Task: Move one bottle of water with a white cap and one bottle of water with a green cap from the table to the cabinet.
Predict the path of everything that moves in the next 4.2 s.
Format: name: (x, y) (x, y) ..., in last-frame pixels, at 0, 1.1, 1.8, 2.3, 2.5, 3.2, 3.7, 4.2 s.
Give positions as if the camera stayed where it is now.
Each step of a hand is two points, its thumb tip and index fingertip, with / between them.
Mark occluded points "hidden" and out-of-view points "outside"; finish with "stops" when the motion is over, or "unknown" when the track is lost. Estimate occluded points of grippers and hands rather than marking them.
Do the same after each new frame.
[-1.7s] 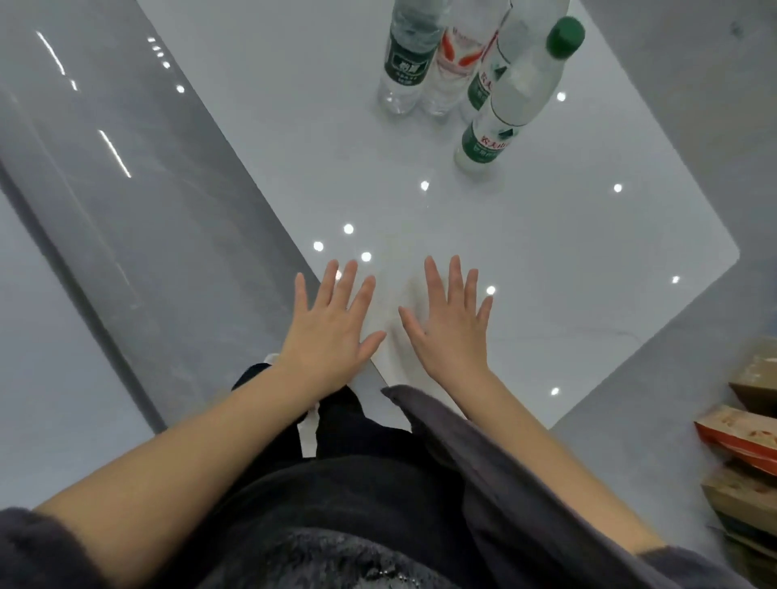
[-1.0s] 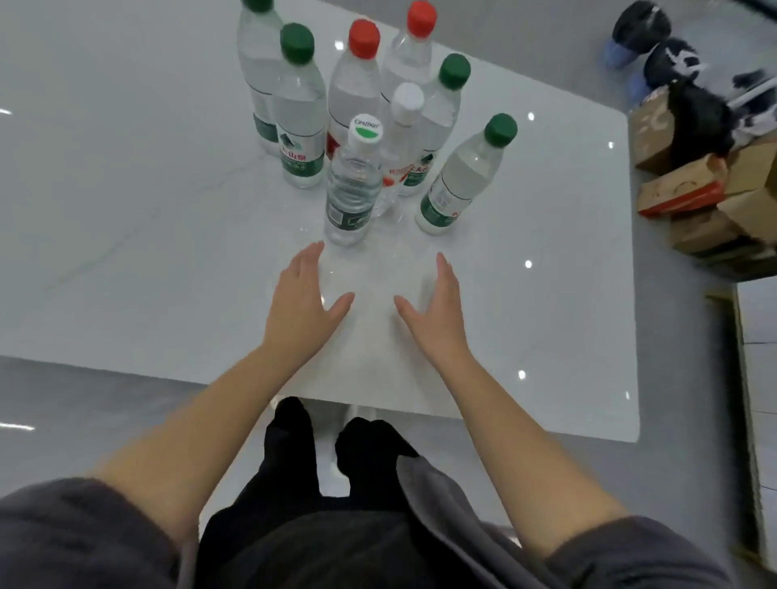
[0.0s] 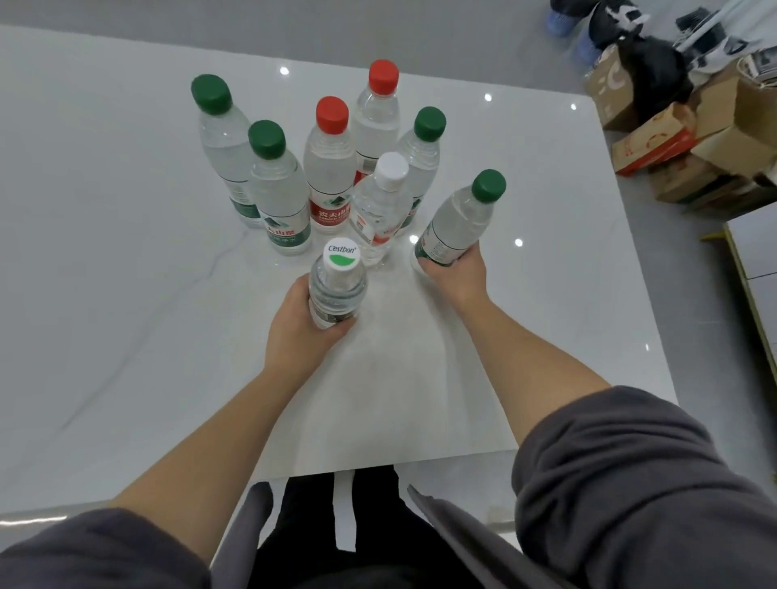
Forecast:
white-capped water bottle with dark green label: (336, 289) (367, 340) outside hidden hidden hidden hidden hidden
green-capped water bottle: (456, 225) (470, 383) outside hidden hidden hidden hidden hidden
left hand: (354, 316)/(323, 275) (375, 384)/(361, 335) outside/(638, 586) outside unknown
right hand: (417, 256)/(449, 232) (417, 388)/(447, 375) outside outside unknown

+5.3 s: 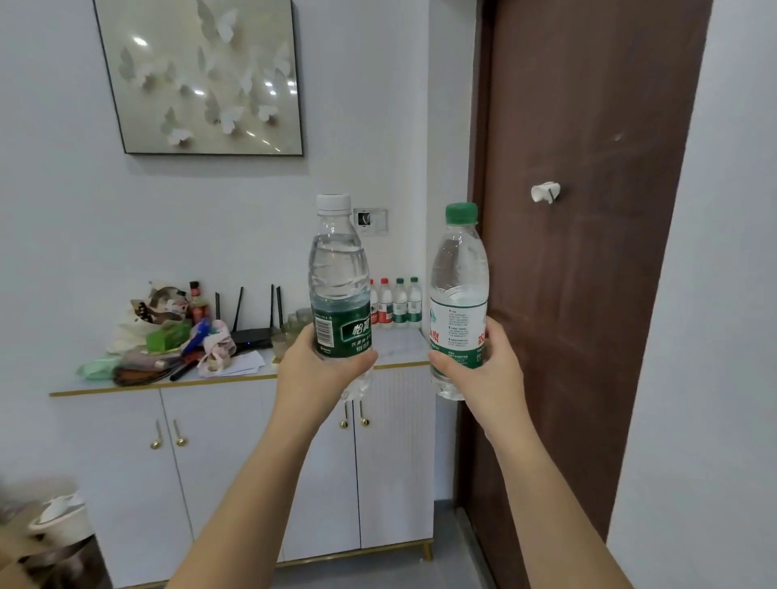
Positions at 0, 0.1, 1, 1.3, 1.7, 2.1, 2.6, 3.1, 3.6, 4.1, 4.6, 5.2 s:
white-capped water bottle with dark green label: (341, 298) (340, 296) (374, 270) (377, 268) (379, 262) (390, 282) (395, 304) (397, 305) stops
green-capped water bottle: (459, 301) (449, 301) (427, 272) (419, 273) (412, 264) (411, 286) (413, 305) stops
left hand: (377, 354)/(349, 326) (372, 350)/(347, 324) (391, 300)/(377, 289) (393, 294)/(379, 286) (393, 283)/(381, 274) (398, 307)/(391, 296) (404, 327)/(396, 321) (403, 330)/(394, 318) (407, 325)/(396, 316) (408, 325)/(396, 315) (406, 332)/(389, 324) (388, 365)/(367, 366)
right hand: (431, 358)/(463, 313) (423, 351)/(454, 311) (413, 299)/(430, 280) (407, 297)/(423, 279) (401, 285)/(415, 272) (403, 304)/(416, 293) (405, 326)/(415, 317) (408, 331)/(418, 318) (414, 328)/(424, 326) (415, 328)/(424, 326) (416, 336)/(425, 326) (388, 361)/(380, 345)

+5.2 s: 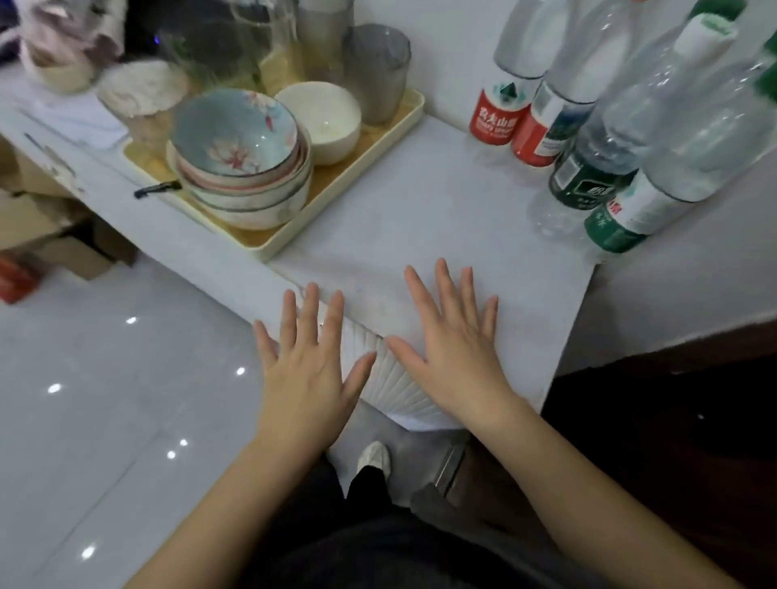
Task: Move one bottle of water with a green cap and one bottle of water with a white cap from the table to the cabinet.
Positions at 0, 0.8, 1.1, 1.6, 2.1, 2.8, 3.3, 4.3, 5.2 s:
left hand: (371, 349)/(334, 298) outside outside outside outside unknown
right hand: (388, 331)/(411, 261) outside/(9, 572) outside outside outside unknown

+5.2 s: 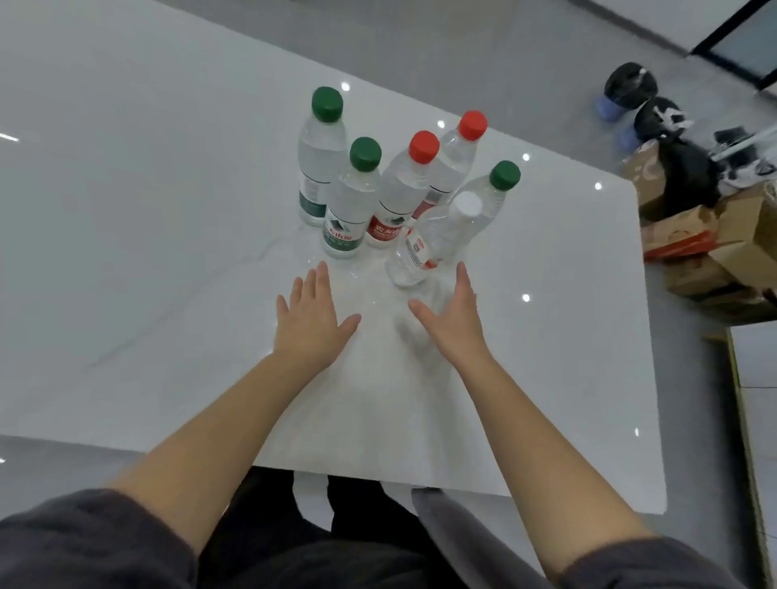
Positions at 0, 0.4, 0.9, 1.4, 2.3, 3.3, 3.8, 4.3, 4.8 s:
green-capped water bottle: (351, 204) (352, 204) (353, 219) (333, 283) (411, 426) outside hidden hidden hidden
white-capped water bottle with red and white label: (433, 242) (432, 241) (433, 262) (427, 319) (501, 518) hidden hidden hidden hidden
left hand: (356, 309)/(316, 259) (355, 256)/(326, 212) (356, 258)/(337, 223) (333, 320)/(325, 275) (393, 461)/(398, 427) outside unknown
right hand: (407, 297)/(460, 262) (394, 261)/(434, 254) (394, 280)/(426, 267) (383, 332)/(418, 319) (437, 489)/(466, 487) outside unknown

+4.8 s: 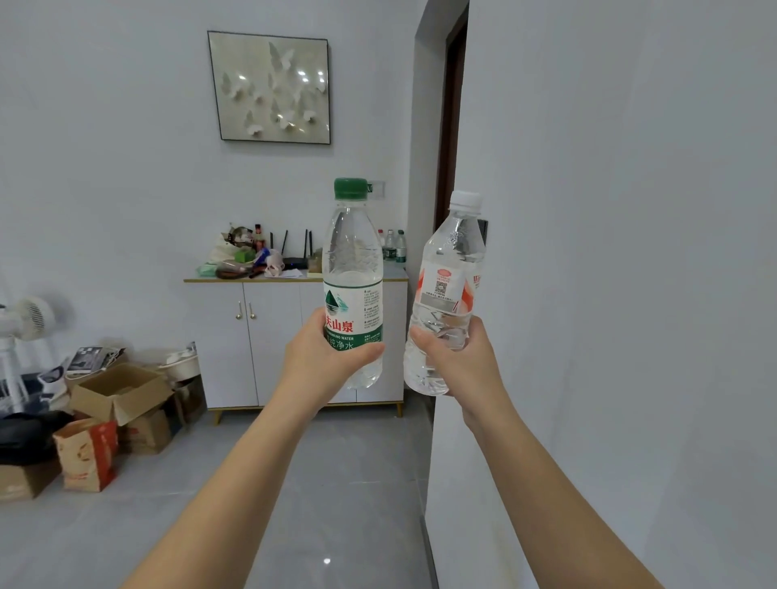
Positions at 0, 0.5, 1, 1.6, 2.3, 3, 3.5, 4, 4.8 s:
green-capped water bottle: (353, 284) (366, 250) (358, 237) (342, 227) (355, 218) (364, 220) (369, 222) (373, 245) (371, 253)
white-capped water bottle with red and white label: (446, 294) (426, 254) (406, 246) (385, 234) (391, 224) (390, 225) (388, 225) (388, 247) (387, 252)
left hand: (383, 346)/(356, 315) (384, 292)/(364, 273) (375, 271)/(360, 255) (356, 253)/(345, 241) (365, 239)/(357, 230) (372, 238)/(365, 230) (375, 239)/(369, 234) (379, 259)/(372, 254) (377, 267)/(370, 259)
right hand: (411, 329)/(439, 309) (405, 276)/(422, 266) (389, 264)/(405, 255) (370, 247)/(383, 240) (380, 236)/(389, 230) (381, 236)/(389, 231) (381, 235)/(388, 232) (383, 258)/(390, 253) (382, 266)/(388, 258)

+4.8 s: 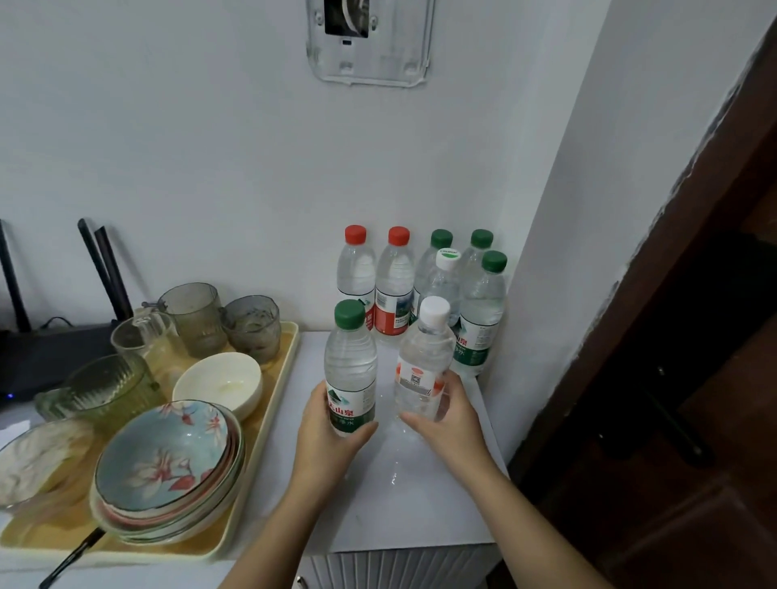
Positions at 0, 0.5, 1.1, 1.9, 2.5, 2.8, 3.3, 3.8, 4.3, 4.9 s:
green-capped water bottle: (350, 372) (353, 346) (351, 318) (351, 309) (351, 306) (352, 310) (353, 309) (349, 310) (349, 310) hidden
white-capped water bottle with red and white label: (424, 364) (409, 337) (394, 315) (394, 309) (394, 309) (394, 309) (394, 309) (394, 309) (394, 309) hidden
left hand: (376, 427)/(345, 383) (372, 398)/(346, 360) (366, 366)/(349, 340) (391, 354)/(339, 321) (400, 350)/(331, 322) (332, 306)/(344, 310) (329, 301)/(353, 304) (383, 434)/(346, 395) outside/(300, 588) outside
right hand: (398, 414)/(425, 372) (403, 393)/(424, 364) (395, 369)/(411, 372) (434, 370)/(499, 343) (419, 354)/(495, 344) (419, 357)/(495, 342) (418, 355)/(494, 344) (434, 432)/(457, 381) outside/(355, 516) outside

